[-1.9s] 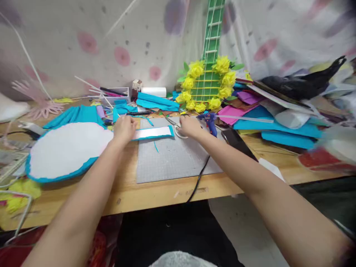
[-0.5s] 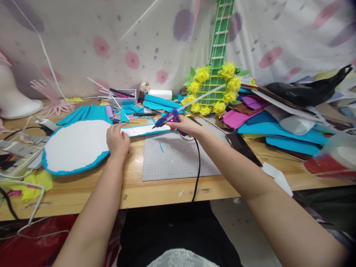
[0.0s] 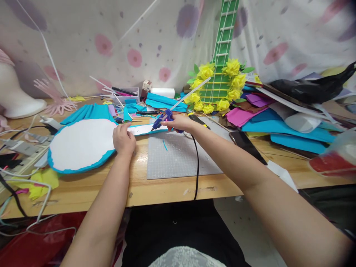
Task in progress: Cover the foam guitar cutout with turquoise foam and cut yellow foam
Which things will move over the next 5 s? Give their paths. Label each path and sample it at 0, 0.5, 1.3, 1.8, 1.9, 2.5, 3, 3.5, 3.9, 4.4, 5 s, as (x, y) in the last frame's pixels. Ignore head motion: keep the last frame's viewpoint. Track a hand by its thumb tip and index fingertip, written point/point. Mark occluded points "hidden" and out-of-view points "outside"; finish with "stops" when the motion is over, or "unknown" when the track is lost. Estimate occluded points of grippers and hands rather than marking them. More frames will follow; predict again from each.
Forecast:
blue hot glue gun: (164, 118) (164, 118) (176, 117) (183, 116) (183, 116) (190, 115) (190, 115) (194, 116) (192, 116) (216, 111) (219, 120)
left hand: (128, 133)/(132, 124) (128, 133)/(132, 125) (128, 133)/(133, 126) (129, 133)/(133, 127) (129, 133)/(133, 127) (129, 133)/(133, 127) (129, 133)/(133, 127) (128, 133)/(133, 126) (129, 133)/(133, 126) (133, 132)/(136, 126) (152, 135)/(143, 123)
right hand: (161, 124)/(168, 128) (161, 124)/(168, 128) (172, 122)/(178, 124) (179, 122)/(187, 124) (181, 122)/(188, 124) (187, 121)/(190, 122) (187, 121)/(194, 124) (190, 122)/(196, 126) (188, 122)/(192, 124) (207, 114)/(209, 118) (213, 126)/(221, 126)

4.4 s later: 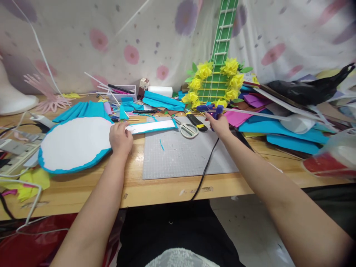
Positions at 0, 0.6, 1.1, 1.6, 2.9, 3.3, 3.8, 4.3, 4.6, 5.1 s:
white foam guitar cutout with turquoise edging: (90, 140) (90, 140) (92, 140) (88, 144) (89, 147) stops
blue hot glue gun: (214, 111) (216, 120) stops
left hand: (129, 131)/(132, 124) (149, 134)/(140, 122) (154, 132)/(149, 122) (154, 138)/(149, 129) (165, 134)/(153, 129) (165, 134)/(158, 130) (161, 126)/(157, 130) (168, 132)/(161, 127) (171, 136)/(164, 128) (172, 136)/(165, 129)
right hand: (205, 114)/(206, 118) (211, 126)/(218, 126) (164, 134)/(164, 116) (164, 138)/(165, 127) (166, 122)/(166, 125) (172, 120)/(175, 126) (170, 136)/(168, 129) (172, 133)/(168, 127) (174, 137)/(168, 129) (174, 134)/(167, 129)

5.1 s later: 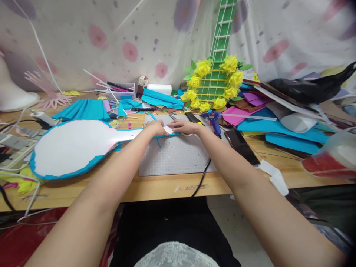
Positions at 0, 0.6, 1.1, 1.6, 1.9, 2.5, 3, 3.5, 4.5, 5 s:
white foam guitar cutout with turquoise edging: (87, 144) (86, 146) (87, 144) (85, 144) (88, 143) (88, 141) (89, 140) (88, 140) (85, 138) (89, 136)
left hand: (170, 134)/(163, 127) (153, 120)/(152, 121) (148, 135)/(142, 127) (147, 138)/(144, 130) (149, 132)/(145, 130) (155, 132)/(151, 129) (148, 132)/(142, 128) (146, 130)/(141, 130) (128, 116)/(128, 120) (134, 135)/(133, 123)
right hand: (172, 132)/(165, 127) (170, 133)/(165, 127) (161, 134)/(166, 127) (160, 135)/(166, 127) (161, 126)/(166, 127) (171, 120)/(174, 126) (166, 123)/(169, 128) (153, 135)/(157, 126) (176, 117)/(177, 122) (208, 123)/(218, 124)

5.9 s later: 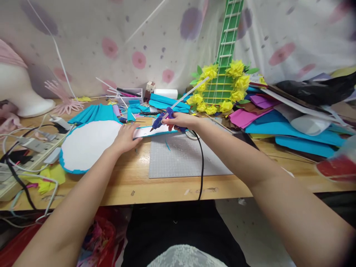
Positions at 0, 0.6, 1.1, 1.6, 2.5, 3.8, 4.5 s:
blue hot glue gun: (164, 118) (165, 118) (164, 119) (161, 119) (166, 115) (223, 121) (223, 121)
left hand: (141, 137)/(140, 125) (140, 137)/(140, 123) (140, 136)/(140, 124) (140, 136)/(139, 124) (140, 136)/(140, 124) (152, 127)/(149, 118) (150, 134)/(145, 126)
right hand: (162, 121)/(166, 125) (163, 122)/(168, 125) (161, 123)/(168, 126) (159, 123)/(166, 127) (165, 122)/(168, 122) (215, 122)/(219, 122) (216, 122)/(219, 122)

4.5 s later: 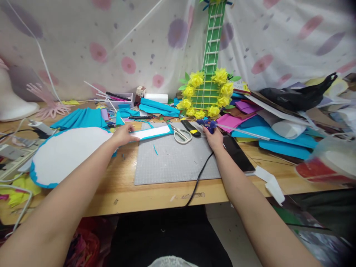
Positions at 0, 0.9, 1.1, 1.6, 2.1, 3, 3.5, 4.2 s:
white foam guitar cutout with turquoise edging: (86, 149) (84, 149) (85, 149) (90, 127) (107, 118) stops
blue hot glue gun: (210, 126) (210, 127) (210, 127) (209, 126) (209, 126) (210, 127) (203, 128) (193, 130)
left hand: (139, 139)/(134, 132) (131, 126)/(130, 130) (141, 134)/(138, 128) (140, 138)/(145, 129) (130, 138)/(140, 133) (122, 130)/(121, 134) (121, 138)/(121, 136) (115, 138)/(107, 134)

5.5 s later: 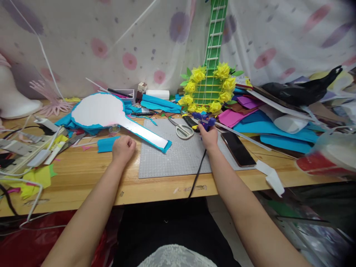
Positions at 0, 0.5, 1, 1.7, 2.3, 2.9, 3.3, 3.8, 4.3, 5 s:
blue hot glue gun: (206, 121) (209, 122) (209, 122) (189, 127) (188, 127) (191, 126) stops
left hand: (131, 140)/(128, 145) (126, 139)/(122, 145) (123, 139)/(121, 145) (125, 139)/(127, 139) (127, 135)/(119, 128) (125, 134)/(121, 129) stops
right hand: (200, 124)/(201, 123) (203, 125)/(207, 125) (203, 125)/(206, 125) (184, 132)/(186, 130) (183, 132)/(185, 131) (185, 130)/(186, 128) stops

